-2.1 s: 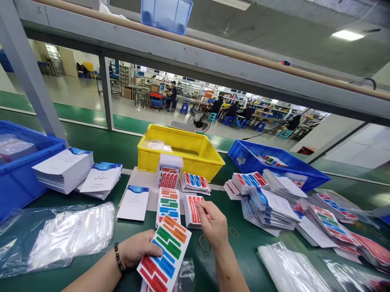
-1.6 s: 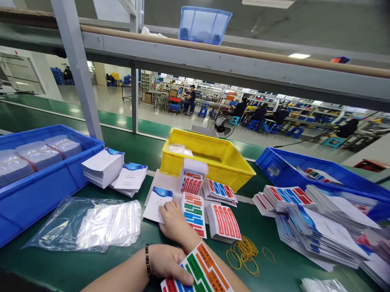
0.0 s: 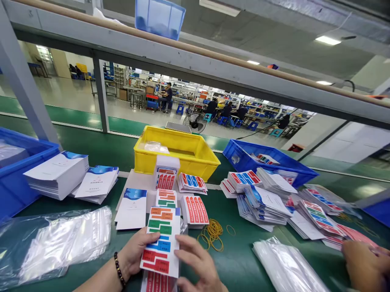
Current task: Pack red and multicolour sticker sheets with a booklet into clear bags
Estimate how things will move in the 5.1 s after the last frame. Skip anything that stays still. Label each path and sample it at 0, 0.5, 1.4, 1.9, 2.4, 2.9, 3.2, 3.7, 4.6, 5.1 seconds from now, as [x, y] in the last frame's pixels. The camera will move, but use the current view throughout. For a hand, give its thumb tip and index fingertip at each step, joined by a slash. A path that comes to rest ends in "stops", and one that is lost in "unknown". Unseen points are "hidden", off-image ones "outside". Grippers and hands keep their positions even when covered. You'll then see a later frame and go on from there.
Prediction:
multicolour sticker sheet: [160, 240] [162, 242] [159, 212] [164, 214] [192, 199] [181, 207] [176, 211] [165, 244] hidden hidden
white and blue booklet: [177, 235] [178, 244] [180, 239] [181, 236] [201, 212] [193, 216] [189, 218] hidden hidden hidden
red sticker sheet: [196, 209] [196, 208] [161, 230] [164, 240] [179, 217] [175, 229] [172, 234] [159, 272] [157, 278] [158, 278]
clear plastic bag: [160, 282] [160, 282] [160, 282] [160, 282] [162, 271] [156, 268] [155, 270] [158, 261] [157, 268] [169, 273]
left hand: [163, 233]/[168, 228] [165, 227]/[167, 232] [153, 213]/[164, 219] [166, 229]/[172, 236] [168, 253]/[167, 264] [169, 244]/[165, 249] [168, 244]/[165, 249] [167, 234]/[164, 231] [166, 238]/[163, 243] [181, 286]/[186, 254]
right hand: [184, 267]/[179, 248] [197, 223]/[193, 218] [169, 246]/[158, 239] [182, 223]/[182, 211] [195, 208]/[194, 203] [187, 215]/[190, 202] [182, 220]/[182, 208] [172, 237]/[169, 235] [165, 238]/[167, 245] [183, 220]/[181, 213]

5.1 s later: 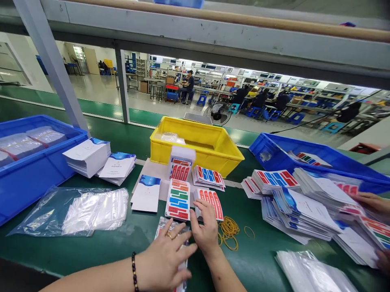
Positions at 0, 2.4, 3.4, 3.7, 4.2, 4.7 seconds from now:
clear plastic bag: [173, 255] [160, 259] stops
clear plastic bag: hidden [156, 243] [153, 246] [156, 246] [147, 260] [170, 248]
white and blue booklet: [147, 193] [147, 193] [147, 193] [147, 193] [145, 193] [167, 217]
left hand: [186, 269]/[195, 242] [171, 225]/[177, 228] [172, 223]/[176, 221] [171, 238]/[167, 245] [168, 271]/[164, 273] unknown
right hand: [194, 210]/[192, 203] [174, 227]/[170, 222] [179, 226]/[173, 231] [185, 224]/[187, 234] [149, 207]/[145, 203] [187, 230]/[175, 225]

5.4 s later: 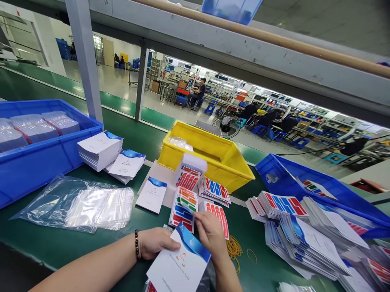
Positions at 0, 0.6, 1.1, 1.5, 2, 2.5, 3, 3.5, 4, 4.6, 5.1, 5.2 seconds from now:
clear plastic bag: [204, 280] [204, 280] [204, 280] [204, 280] [204, 280] [204, 280] [204, 280] [172, 268] [163, 262] [174, 262] [170, 262] [170, 262]
white and blue booklet: [179, 262] [192, 242] hidden hidden hidden hidden hidden [225, 217] [211, 220] hidden hidden hidden
multicolour sticker sheet: [184, 210] [178, 233] [179, 234] [179, 234] [180, 234] [179, 234] [180, 205] [217, 202] [200, 207] [180, 239] stops
red sticker sheet: [218, 218] [218, 218] [218, 218] [218, 218] [217, 218] [217, 218] [177, 229] [200, 217] [190, 227] [173, 266] [169, 266] [169, 266]
left hand: [181, 247]/[184, 252] [179, 218]/[183, 223] [182, 221]/[183, 225] [182, 221]/[183, 225] [183, 221]/[184, 227] [181, 216]/[184, 223] [181, 220]/[184, 220] [180, 243]/[181, 246] [183, 237]/[179, 239] [185, 229]/[178, 227] [182, 229]/[176, 230] [182, 229]/[176, 230]
right hand: [198, 221]/[192, 216] [195, 239]/[190, 232] [217, 231]/[215, 223] [218, 232]/[215, 223] [217, 230]/[214, 222] [223, 226]/[215, 214] [188, 238]/[185, 227] [213, 215]/[212, 209] [202, 219]/[204, 207] [186, 233]/[185, 225] [185, 231]/[187, 236] [184, 230]/[187, 237]

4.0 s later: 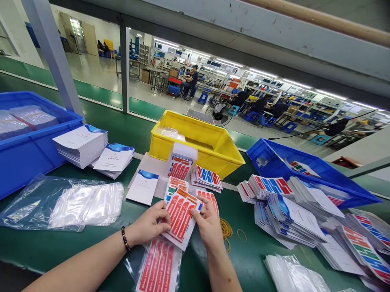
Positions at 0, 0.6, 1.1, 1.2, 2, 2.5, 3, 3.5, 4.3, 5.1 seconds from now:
clear plastic bag: [152, 254] [163, 251] [159, 252] [159, 252] [164, 258] [164, 262] [162, 252] stops
multicolour sticker sheet: [190, 196] [169, 230] [167, 231] [167, 231] hidden hidden hidden hidden hidden hidden
red sticker sheet: [180, 217] [162, 256] [158, 256] [158, 257] [161, 268] [163, 269] [161, 255] stops
clear plastic bag: hidden hidden hidden hidden hidden hidden [90, 207] [155, 237] [147, 226] [148, 229]
left hand: [173, 227]/[169, 229] [174, 219]/[168, 218] [172, 219]/[166, 221] [172, 220]/[166, 221] [176, 263]/[191, 252] outside/[190, 257] [97, 215]/[91, 218] [155, 231]/[155, 235] [167, 217]/[155, 226] [164, 223]/[155, 228]
right hand: [192, 207]/[195, 195] [177, 223]/[175, 215] [175, 221]/[178, 226] [174, 220]/[178, 226] [190, 208]/[185, 210] [183, 212]/[178, 215] [181, 215]/[177, 218] [162, 227]/[157, 210] [164, 222]/[162, 229] [165, 221]/[166, 234]

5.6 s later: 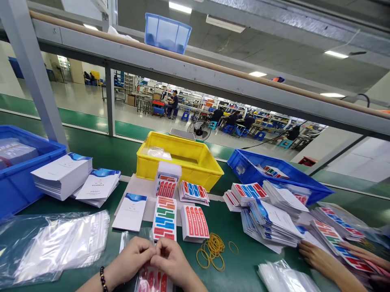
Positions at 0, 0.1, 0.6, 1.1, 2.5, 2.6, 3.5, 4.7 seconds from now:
clear plastic bag: [141, 260] [141, 259] [144, 265] [144, 260] [148, 275] [148, 276] outside [155, 287]
white and blue booklet: [130, 212] [130, 212] [130, 212] [130, 212] [130, 212] [130, 212] [129, 212] [152, 270]
multicolour sticker sheet: [165, 219] [165, 219] [165, 219] [165, 219] [165, 219] [165, 219] [165, 219] [187, 215]
left hand: [158, 250]/[146, 263] [159, 258]/[148, 268] [160, 265]/[148, 277] [160, 247]/[149, 262] [150, 251]/[155, 249] [151, 257]/[151, 259] [152, 282]/[151, 291] [154, 256]/[162, 256]
right hand: [148, 257]/[159, 259] [145, 269]/[160, 263] [151, 252]/[158, 270] [148, 259]/[150, 267] [160, 250]/[156, 259] [160, 258]/[163, 268] [135, 223]/[131, 224] [186, 227]/[181, 219]

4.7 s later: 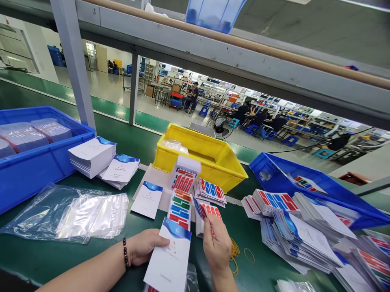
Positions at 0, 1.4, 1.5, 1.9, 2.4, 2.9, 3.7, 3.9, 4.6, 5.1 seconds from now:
clear plastic bag: [190, 279] [190, 279] [190, 279] [190, 279] [190, 279] [190, 279] [162, 267] [167, 266] [171, 267] [166, 270]
white and blue booklet: [169, 256] hidden hidden hidden [153, 256] [203, 223] [195, 223] hidden hidden hidden
multicolour sticker sheet: [206, 212] [167, 244] [167, 244] [168, 242] [168, 210] [191, 211] [183, 212] [172, 248] [171, 248] [167, 253]
red sticker sheet: [212, 220] [212, 220] [211, 220] [209, 217] [166, 233] [180, 234] [176, 238] [160, 277] [165, 279] [160, 284]
left hand: [172, 244]/[178, 245] [173, 225]/[175, 231] [174, 226]/[175, 231] [170, 217]/[176, 225] [170, 219]/[175, 222] [176, 246]/[177, 245] [173, 240]/[171, 245] [173, 233]/[170, 237] [173, 235]/[167, 237] [173, 238]/[168, 243]
right hand: [204, 223]/[200, 215] [210, 232]/[209, 225] [210, 231]/[208, 225] [213, 230]/[206, 217] [169, 251]/[163, 246] [194, 226]/[191, 220] [190, 226]/[191, 207] [180, 236]/[177, 238] [177, 239]/[177, 232] [172, 239]/[173, 246]

